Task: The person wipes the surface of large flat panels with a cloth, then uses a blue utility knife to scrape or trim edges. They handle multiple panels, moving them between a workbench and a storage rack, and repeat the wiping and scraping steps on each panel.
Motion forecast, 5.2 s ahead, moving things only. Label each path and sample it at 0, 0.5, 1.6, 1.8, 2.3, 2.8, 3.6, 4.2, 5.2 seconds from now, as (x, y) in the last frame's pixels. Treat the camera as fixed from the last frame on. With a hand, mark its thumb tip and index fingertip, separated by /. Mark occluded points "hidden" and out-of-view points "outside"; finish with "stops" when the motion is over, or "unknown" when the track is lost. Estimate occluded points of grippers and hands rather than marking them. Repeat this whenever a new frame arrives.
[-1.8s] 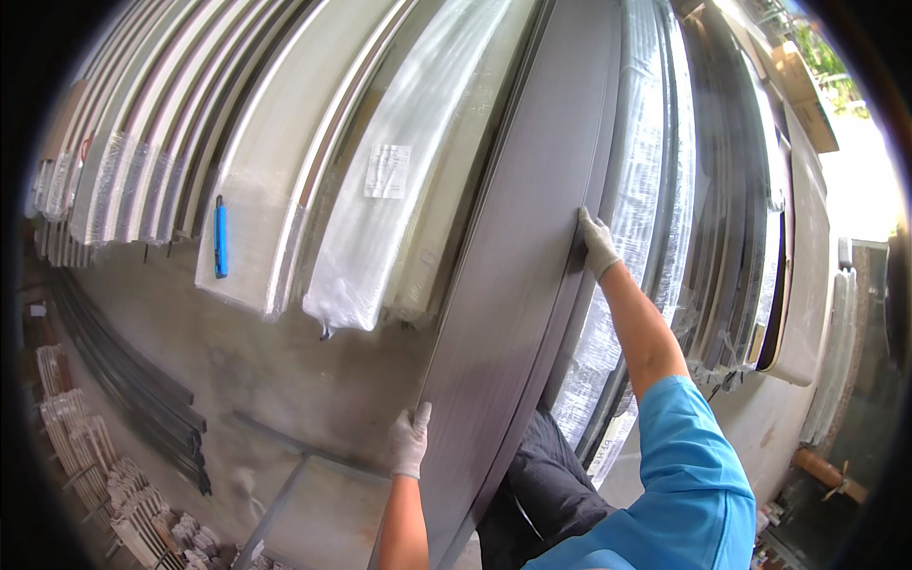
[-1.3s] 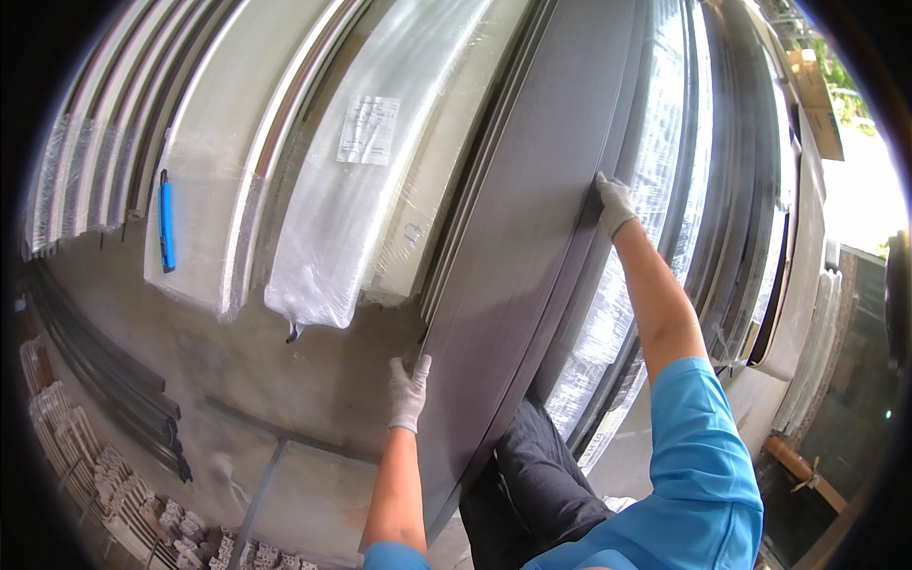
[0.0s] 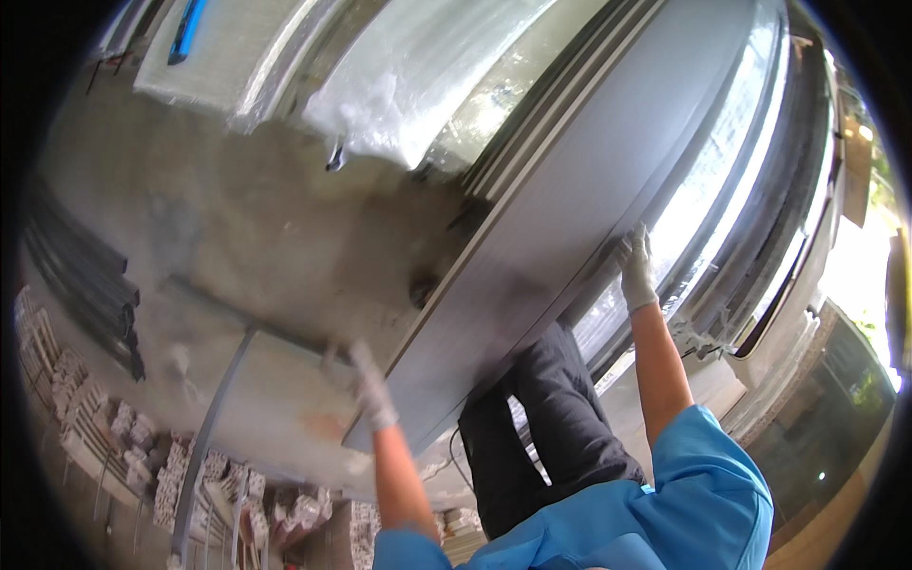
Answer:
long gray-brown wall panel: (577, 207) (623, 135) (621, 129) (618, 125) (605, 134) (625, 115) (712, 17) stops
left hand: (364, 359)/(336, 350) (354, 414)/(357, 416) (434, 304)/(443, 313) (434, 291)/(454, 290) (467, 244)/(496, 230) (518, 217)/(468, 209) (327, 400)/(340, 401) (304, 448)/(312, 426) (425, 485)/(433, 467)
right hand: (635, 224)/(629, 224) (641, 192)/(652, 182) (688, 88)/(696, 99) (676, 124)/(687, 127) (692, 100)/(699, 107) (674, 123)/(689, 123) (640, 302)/(631, 290) (665, 231)/(653, 208) (625, 198)/(633, 202)

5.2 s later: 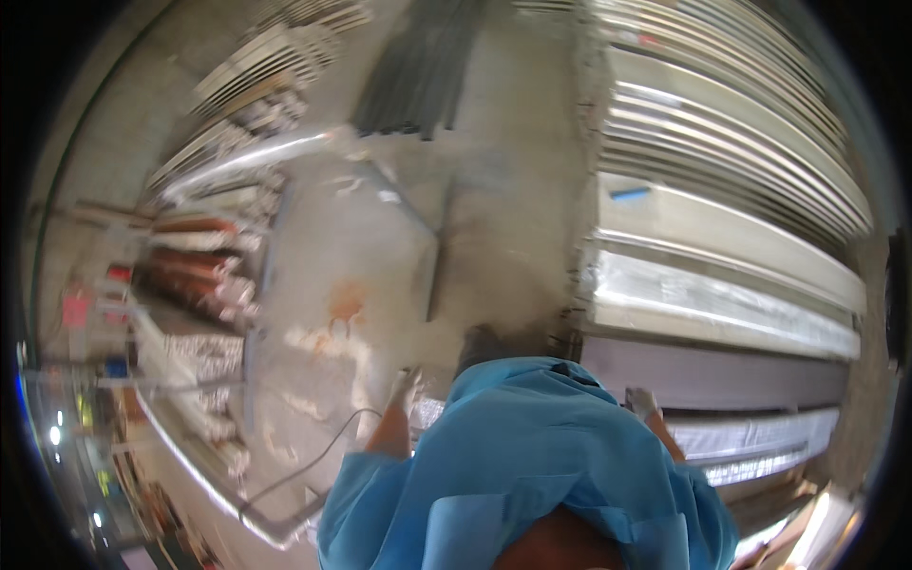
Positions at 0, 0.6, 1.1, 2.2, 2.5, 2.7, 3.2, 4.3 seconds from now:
blue utility knife: (630, 194) (630, 194) (630, 195) (570, 8) outside outside outside outside
left hand: (419, 366)/(421, 372) (390, 281)/(393, 289) (443, 194)/(442, 201) (503, 4)/(505, 11) (478, 24)/(476, 32) (459, 19)/(457, 28) outside outside
right hand: (622, 386)/(622, 395) (554, 283)/(557, 277) (619, 212)/(624, 228) (568, 26)/(571, 31) outside outside outside outside

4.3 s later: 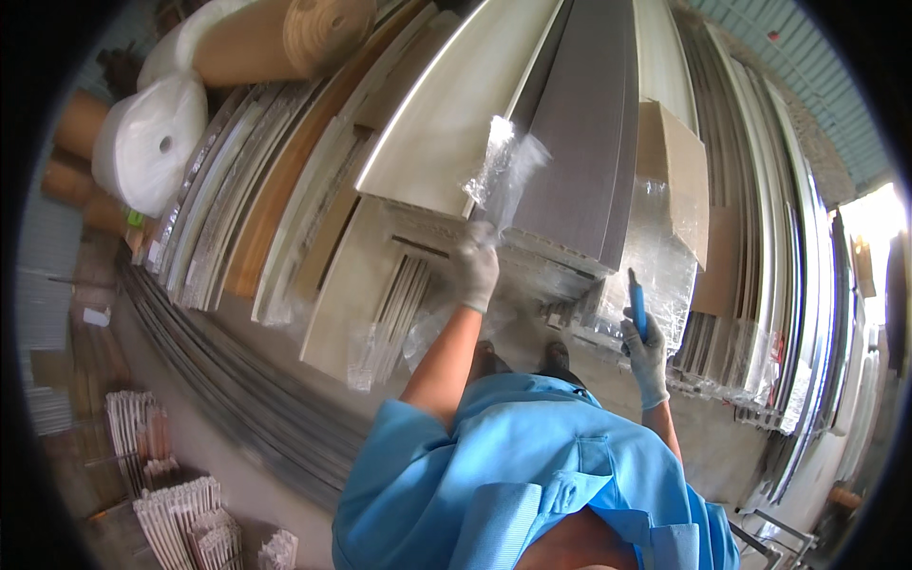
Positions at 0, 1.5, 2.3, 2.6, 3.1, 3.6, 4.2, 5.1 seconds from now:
blue utility knife: (638, 306) (715, 305) (762, 362) hidden hidden hidden hidden hidden
long gray-brown panel with cream back: (463, 93) (487, 79) (505, 31) (473, 74) (473, 99) (444, 160) (433, 220) (424, 221)
clear plastic wrap piece: (506, 168) (535, 171) stops
left hand: (490, 232)/(493, 229) (381, 163)/(374, 163) (341, 174)/(338, 182) (355, 181)/(350, 187) (401, 179)/(400, 184) (369, 265)/(379, 262) (371, 303)/(378, 288) (364, 319)/(374, 300)
right hand: (624, 323)/(625, 314) (693, 305)/(705, 309) (756, 373)/(760, 374) (761, 359)/(774, 354) (460, 257)/(470, 242) (454, 303)/(459, 295) (442, 362)/(449, 351) (432, 389)/(440, 377)

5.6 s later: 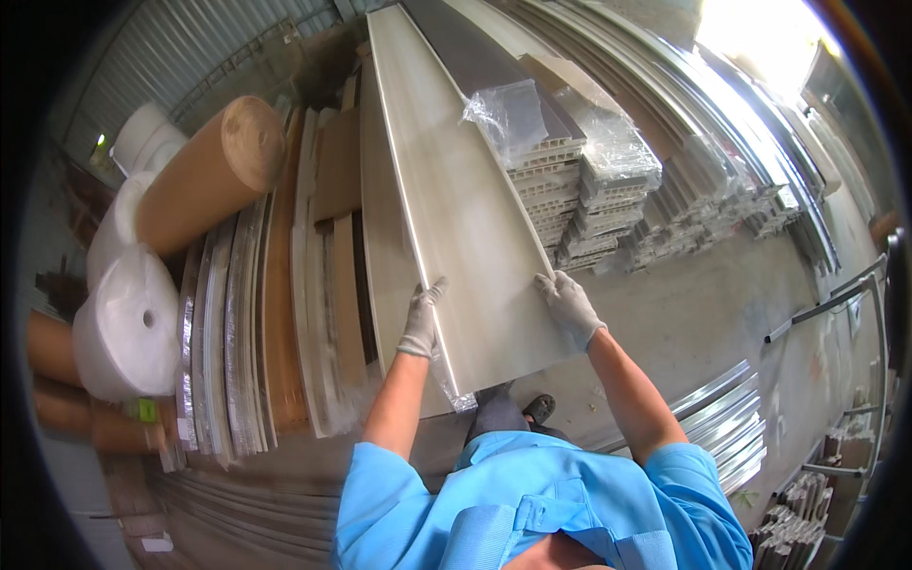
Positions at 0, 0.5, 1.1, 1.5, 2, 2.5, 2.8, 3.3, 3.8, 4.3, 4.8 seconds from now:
long gray-brown panel with cream back: (453, 207) (472, 242) (494, 285) (512, 300) (516, 292) (499, 248) (497, 270) (496, 330) (552, 297) (664, 266) (786, 280)
left hand: (443, 276)/(446, 277) (459, 296)/(459, 294) (454, 264)/(455, 265) (447, 237)/(456, 242) (484, 309)/(489, 308) (425, 215)/(446, 221) (428, 238)/(447, 246) (422, 288)/(453, 270) (532, 235)/(555, 233) (678, 203)/(702, 207) (783, 205)/(797, 213)
right hand: (540, 276)/(546, 282) (579, 342)/(580, 341) (609, 389)/(611, 391) (644, 437)/(645, 431) (660, 461)/(667, 456) (641, 392)/(642, 396) (654, 468)/(674, 455) (663, 554)/(691, 548) (699, 532)/(713, 521) (751, 359)/(734, 383) (806, 340)/(789, 363)

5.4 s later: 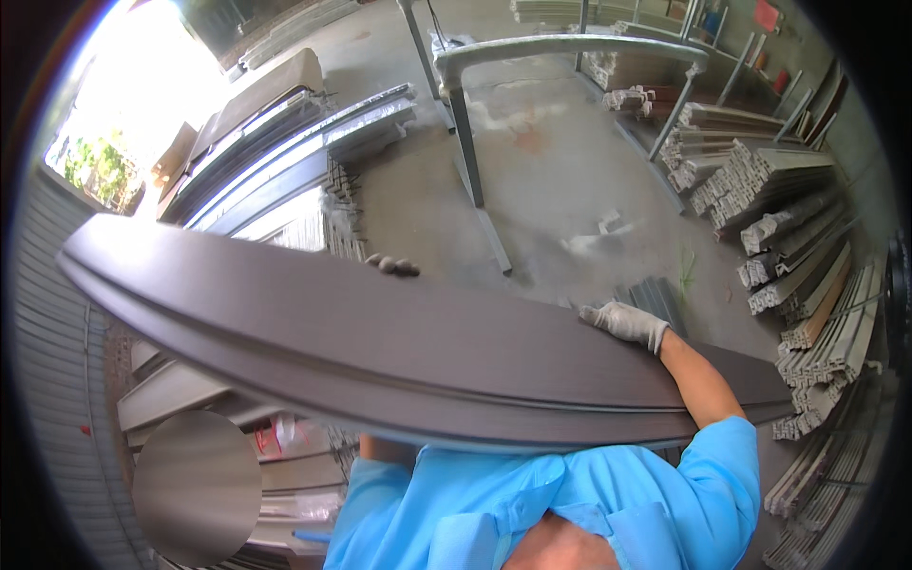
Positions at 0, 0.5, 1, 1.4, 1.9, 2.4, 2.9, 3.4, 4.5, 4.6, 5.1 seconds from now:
long gray-brown panel with cream back: (413, 349) (393, 146) (445, 64) (478, 28) (482, 8) (492, 31) (478, 19) (497, 19) (539, 107) (541, 107) (524, 69)
left hand: (356, 283)/(374, 264) (414, 126)/(432, 121) (449, 80)/(463, 80) (474, 35)/(487, 36) (473, 3)/(483, 3) (456, 10)/(464, 10) (453, 13)/(456, 14) (458, 13)/(468, 18) (444, 0)/(449, 2) outside (509, 75)/(524, 80)
right hand: (582, 310)/(592, 336) (568, 186)/(577, 221) (579, 115)/(601, 147) (570, 61)/(594, 85) (542, 18)/(556, 34) (543, 25)/(555, 40) (537, 26)/(548, 34) (565, 38)/(582, 38) (479, 76)/(491, 89) (476, 78)/(489, 92) (413, 249)/(419, 269)

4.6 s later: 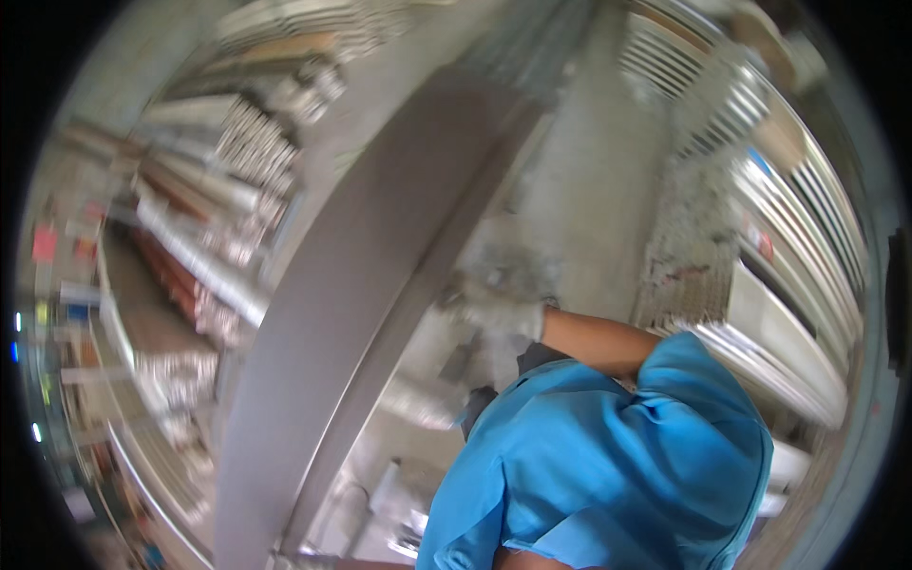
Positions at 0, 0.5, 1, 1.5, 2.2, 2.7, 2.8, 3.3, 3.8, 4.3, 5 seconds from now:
long gray-brown panel with cream back: (349, 299) (511, 107) hidden hidden hidden hidden hidden hidden hidden hidden hidden
left hand: (267, 545)/(261, 540) (528, 122)/(514, 114) (635, 76)/(633, 72) (686, 68)/(681, 68) (669, 41)/(665, 41) (695, 35)/(694, 33) (702, 39)/(703, 34) (735, 46)/(735, 43) (729, 53)/(728, 52) stops
right hand: (441, 305)/(433, 293) (638, 203)/(635, 201) (694, 176)/(694, 180) (712, 141)/(712, 144) (742, 58)/(754, 62) (747, 70)/(753, 73) (748, 70)/(749, 70) (759, 70)/(759, 74) (725, 46)/(721, 50) (729, 53)/(726, 54) (731, 57)/(730, 57)

